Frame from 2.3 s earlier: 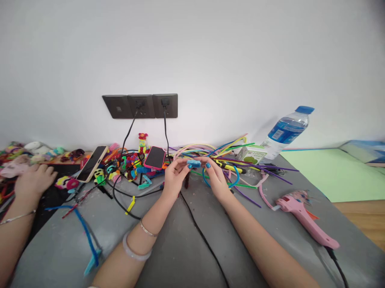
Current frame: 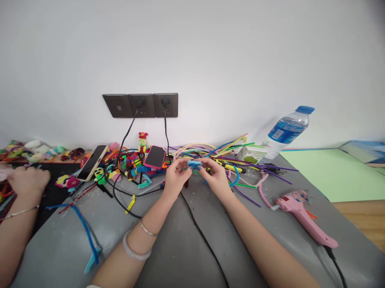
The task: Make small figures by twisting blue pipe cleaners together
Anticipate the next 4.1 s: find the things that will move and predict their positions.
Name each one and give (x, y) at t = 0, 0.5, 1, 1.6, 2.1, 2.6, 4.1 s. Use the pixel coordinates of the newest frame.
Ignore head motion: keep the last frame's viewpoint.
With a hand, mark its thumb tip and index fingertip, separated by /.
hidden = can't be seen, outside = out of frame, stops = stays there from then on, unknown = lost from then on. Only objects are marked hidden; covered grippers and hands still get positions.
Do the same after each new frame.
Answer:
right hand: (197, 166)/(194, 162) (197, 166)/(194, 163) (197, 166)/(196, 162) (200, 165)/(194, 161) (209, 159)/(199, 161) (208, 159)/(206, 156) (198, 165)/(195, 159)

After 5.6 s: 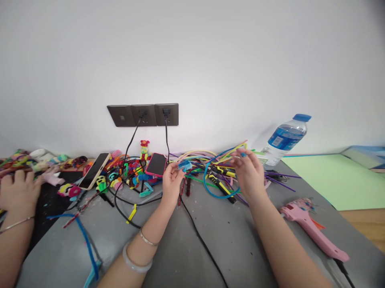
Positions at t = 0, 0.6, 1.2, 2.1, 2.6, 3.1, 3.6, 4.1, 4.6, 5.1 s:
small light blue pipe cleaner figure: (185, 166) (215, 204) (219, 210) (217, 205) (217, 206) (206, 185) (197, 182) stops
bunch of long blue pipe cleaners: (220, 156) (220, 156) (220, 156) (214, 158) (259, 147) (245, 150) (221, 150) (222, 147) (270, 147) (202, 164)
left hand: (184, 168)/(180, 165) (217, 211)/(213, 202) (220, 219)/(219, 209) (217, 212)/(219, 204) (215, 210)/(217, 203) (201, 184)/(202, 182) (188, 182)/(195, 173) (189, 183)/(199, 179) (190, 177)/(197, 172) (185, 168)/(189, 172)
right hand: (240, 154)/(239, 151) (209, 172)/(201, 169) (206, 173)/(202, 170) (211, 169)/(207, 168) (248, 155)/(251, 157) (236, 156)/(238, 155) (224, 157)/(219, 156) (220, 156)/(214, 155) (267, 149)/(261, 146) (210, 163)/(206, 164)

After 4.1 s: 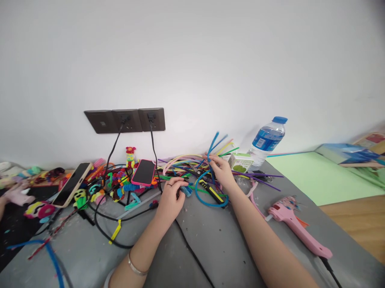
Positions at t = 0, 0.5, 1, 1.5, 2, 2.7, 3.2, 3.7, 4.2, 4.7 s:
bunch of long blue pipe cleaners: (210, 152) (253, 152) (189, 172) (181, 192) (182, 203) (190, 207) (191, 213) (208, 186) (206, 209) (188, 204)
left hand: (179, 191)/(188, 185) (179, 185)/(185, 179) (173, 176)/(177, 180) (166, 172)/(172, 178) (172, 176)/(174, 186) (201, 195)/(202, 210) (201, 200)/(195, 214) (201, 201)/(196, 213) (207, 248)/(207, 269) (199, 197)/(198, 207)
right hand: (209, 160)/(203, 159) (251, 152)/(245, 150) (198, 169)/(194, 169) (190, 197)/(197, 206) (196, 214)/(204, 219) (191, 180)/(182, 190) (194, 180)/(193, 188) (232, 155)/(230, 164) (215, 160)/(213, 168) (203, 169)/(201, 176)

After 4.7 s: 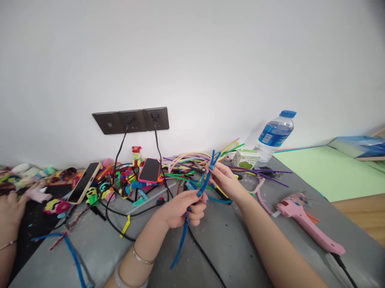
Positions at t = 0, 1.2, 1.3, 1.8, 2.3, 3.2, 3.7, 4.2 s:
bunch of long blue pipe cleaners: (194, 200) (186, 195) (187, 195) (189, 196) (190, 199) (197, 200) (201, 201) (212, 189)
curved blue pipe cleaner: (214, 199) (198, 198) (196, 201) (198, 195) (193, 205) (193, 212) (197, 211) hidden
left hand: (204, 193)/(204, 203) (200, 183)/(196, 189) (199, 183)/(196, 192) (203, 188)/(199, 198) (201, 187)/(192, 199) (207, 197)/(195, 207) (209, 200)/(204, 210) (207, 205)/(200, 212)
right hand: (208, 166)/(206, 173) (203, 172)/(190, 175) (203, 172)/(191, 166) (200, 169)/(200, 178) (209, 162)/(201, 159) (210, 163)/(205, 165) (214, 158)/(215, 165) (223, 160)/(222, 162)

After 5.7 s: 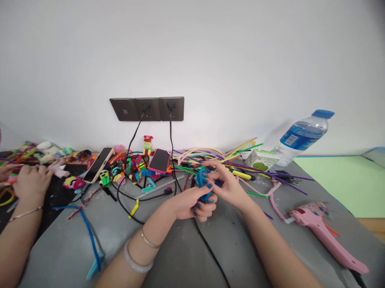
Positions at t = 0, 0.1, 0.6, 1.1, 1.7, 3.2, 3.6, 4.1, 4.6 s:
bunch of long blue pipe cleaners: (203, 184) (202, 184) (216, 184) (220, 192) (215, 189) (181, 165) (195, 172) (205, 177) (210, 183)
left hand: (215, 185)/(208, 202) (217, 187)/(206, 203) (225, 201)/(210, 212) (229, 214)/(210, 221) (226, 209)/(206, 215) (194, 165)/(197, 179) (211, 181)/(211, 188) (218, 190)/(212, 202) (224, 204)/(215, 213)
right hand: (205, 180)/(202, 167) (205, 179)/(202, 169) (216, 164)/(208, 164) (191, 165)/(182, 165) (188, 168)/(188, 169) (254, 147)/(253, 152) (239, 153)/(234, 158) (254, 152)/(246, 158) (295, 155)/(288, 171)

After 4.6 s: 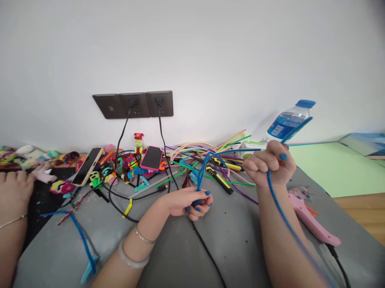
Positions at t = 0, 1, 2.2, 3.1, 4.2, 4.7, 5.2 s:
bunch of long blue pipe cleaners: (201, 178) (206, 178) (199, 172) (200, 169) (198, 160) (201, 176) (199, 176)
left hand: (215, 197)/(207, 205) (216, 188)/(214, 202) (207, 178)/(207, 188) (191, 170)/(182, 182) (198, 169)/(193, 181) (209, 183)/(204, 197) (205, 181)/(210, 196)
right hand: (279, 145)/(273, 160) (237, 143)/(239, 159) (236, 145)/(246, 135) (201, 168)/(210, 176) (212, 148)/(212, 168) (207, 153)/(205, 168) (201, 164)/(208, 176)

